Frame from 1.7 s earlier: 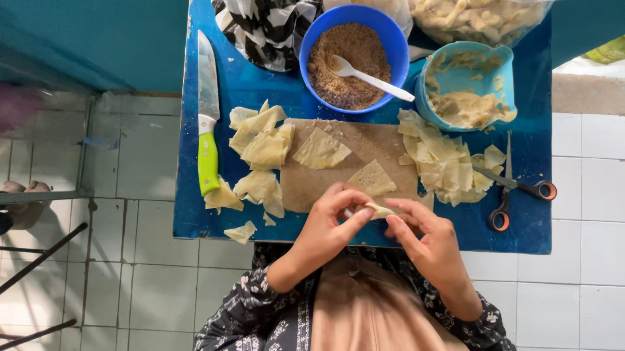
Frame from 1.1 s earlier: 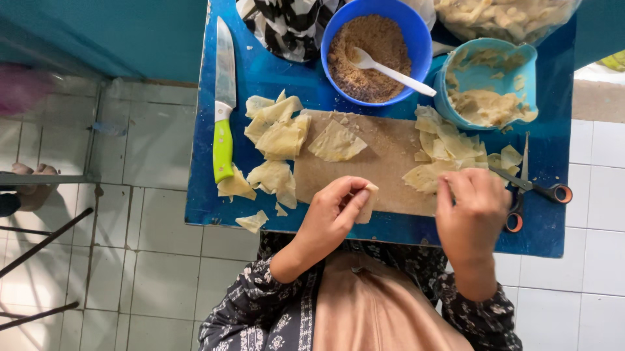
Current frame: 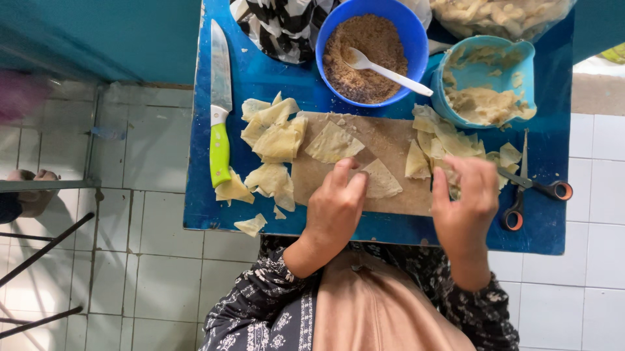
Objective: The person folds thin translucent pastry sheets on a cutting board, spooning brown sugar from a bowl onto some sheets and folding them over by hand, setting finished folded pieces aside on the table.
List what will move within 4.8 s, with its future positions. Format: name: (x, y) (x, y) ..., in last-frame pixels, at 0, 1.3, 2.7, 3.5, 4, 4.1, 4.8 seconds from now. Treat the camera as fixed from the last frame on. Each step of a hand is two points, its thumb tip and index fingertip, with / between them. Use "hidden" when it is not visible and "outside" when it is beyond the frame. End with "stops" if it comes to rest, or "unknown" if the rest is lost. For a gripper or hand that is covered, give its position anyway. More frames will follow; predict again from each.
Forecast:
thin translucent pastry sheet: (379, 179) (361, 172) hidden hidden hidden hidden hidden
pale yellow pastry sheet: (448, 176) (498, 128) (397, 185) (381, 186) stops
left hand: (361, 186)/(363, 177) (477, 137)/(477, 124) (388, 181)/(400, 175) (376, 193)/(377, 178) (370, 194)/(371, 175) (369, 193)/(370, 177) (355, 188)/(354, 179)
right hand: (434, 169)/(444, 158) (522, 126)/(514, 126) (427, 185)/(428, 165) (404, 191)/(406, 181) (390, 194)/(403, 166) (389, 192)/(398, 166) (452, 178)/(455, 169)

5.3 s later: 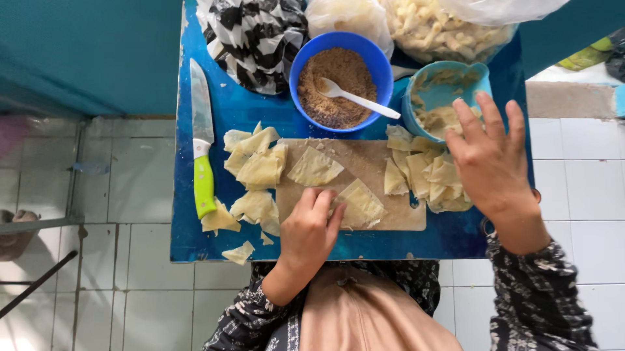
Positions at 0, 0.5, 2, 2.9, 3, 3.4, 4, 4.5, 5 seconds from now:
white plastic spoon: (356, 98) (356, 98) (371, 95) (390, 98) (402, 123) (401, 211) (378, 143) (350, 99) (350, 99)
left hand: (342, 205)/(333, 194) (345, 217)/(347, 207) (351, 206)/(346, 200) (349, 204)/(342, 202) (348, 205)/(340, 205) (347, 206)/(340, 207) (349, 204)/(347, 203) (354, 211)/(351, 207) (356, 211)/(353, 207)
right hand: (454, 142)/(451, 135) (396, 204)/(377, 188) (398, 97)/(400, 93) (440, 90)/(427, 92) (455, 117)/(441, 120) (435, 222)/(428, 212) (403, 176)/(401, 162) (409, 189)/(410, 184) (379, 209)/(385, 207)

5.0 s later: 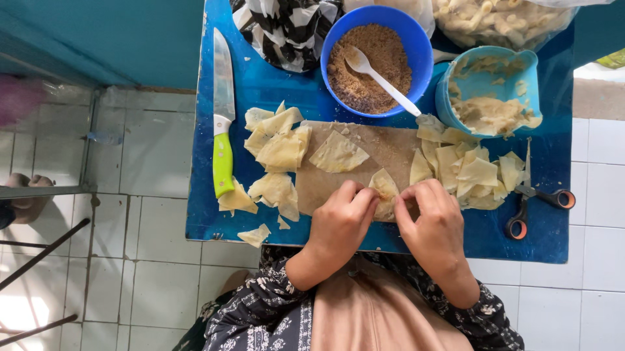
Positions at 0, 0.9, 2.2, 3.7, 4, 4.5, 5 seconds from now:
pale yellow pastry sheet: (384, 193) (382, 193) (383, 184) (383, 180) (384, 179) (386, 182) (389, 184)
left hand: (376, 201)/(373, 196) (369, 215)/(373, 198) (364, 210)/(371, 198) (377, 189)/(368, 185) (377, 200)/(379, 188) stops
right hand: (399, 200)/(406, 199) (391, 222)/(388, 204) (388, 205)/(390, 199) (388, 198)/(387, 189) (386, 198)/(386, 186) (397, 197)/(398, 189) (408, 201)/(410, 188)

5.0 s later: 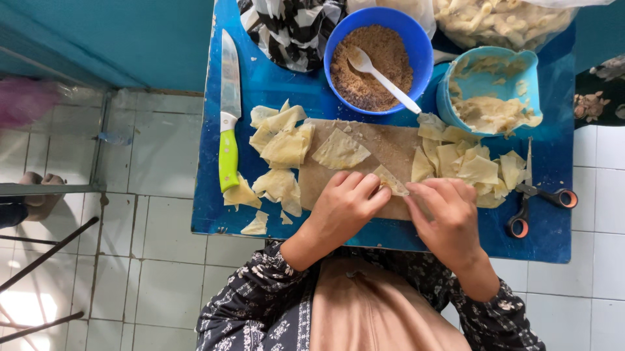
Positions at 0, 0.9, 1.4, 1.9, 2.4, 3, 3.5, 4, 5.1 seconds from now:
right hand: (410, 199)/(412, 187) (405, 204)/(403, 191) (406, 193)/(408, 182) (418, 195)/(422, 189) (407, 195)/(411, 192) (394, 194)/(404, 178) (395, 204)/(393, 193) (391, 199)/(390, 191) (392, 194)/(392, 179)

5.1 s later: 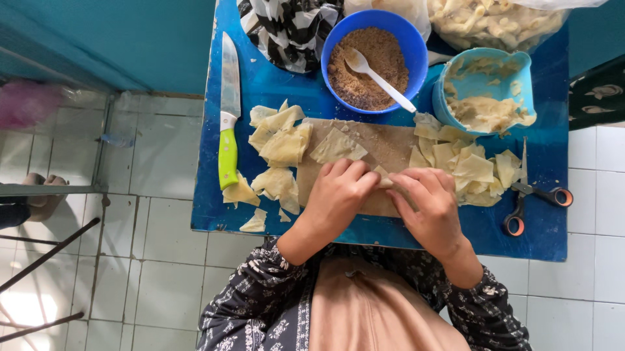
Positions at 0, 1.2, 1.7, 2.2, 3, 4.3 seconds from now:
pale yellow pastry sheet: (384, 179) (377, 169) (473, 111) hidden hidden hidden
fan-shaped pastry sheet: (337, 147) (337, 147) (337, 147) (337, 147) (351, 150) (373, 167)
left hand: (373, 188)/(372, 184) (340, 182)/(340, 149) (329, 182)/(317, 150) (325, 189)/(321, 164) (332, 154)/(328, 148) (356, 172)/(349, 166)
right hand: (390, 194)/(390, 178) (382, 177)/(381, 163) (477, 121)/(477, 116) outside (379, 180)/(371, 169) (466, 141)/(464, 122)

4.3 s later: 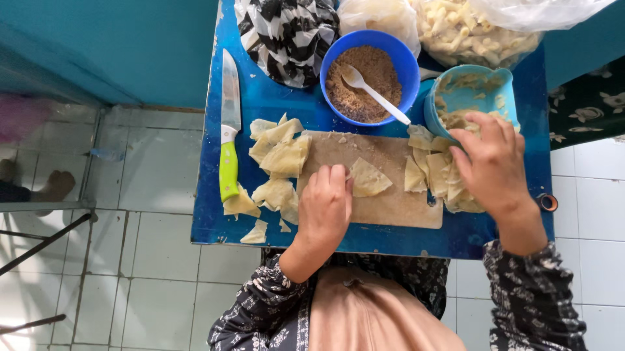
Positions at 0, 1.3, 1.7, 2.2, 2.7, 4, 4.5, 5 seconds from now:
white plastic spoon: (376, 96) (377, 95) (393, 89) (397, 80) (405, 89) (393, 190) (382, 91) (382, 91)
left hand: (351, 183)/(345, 177) (356, 182)/(347, 177) (345, 182)/(344, 178) (354, 181)/(349, 179) (352, 185)/(352, 171) (354, 185)/(350, 170) (361, 191)/(359, 186) (360, 195)/(356, 190)
right hand: (455, 152)/(452, 134) (410, 124)/(424, 113) (413, 90)/(413, 84) (429, 66)/(414, 73) (438, 76)/(423, 83) (425, 214)/(423, 209) (398, 134)/(407, 131) (389, 184)/(390, 174)

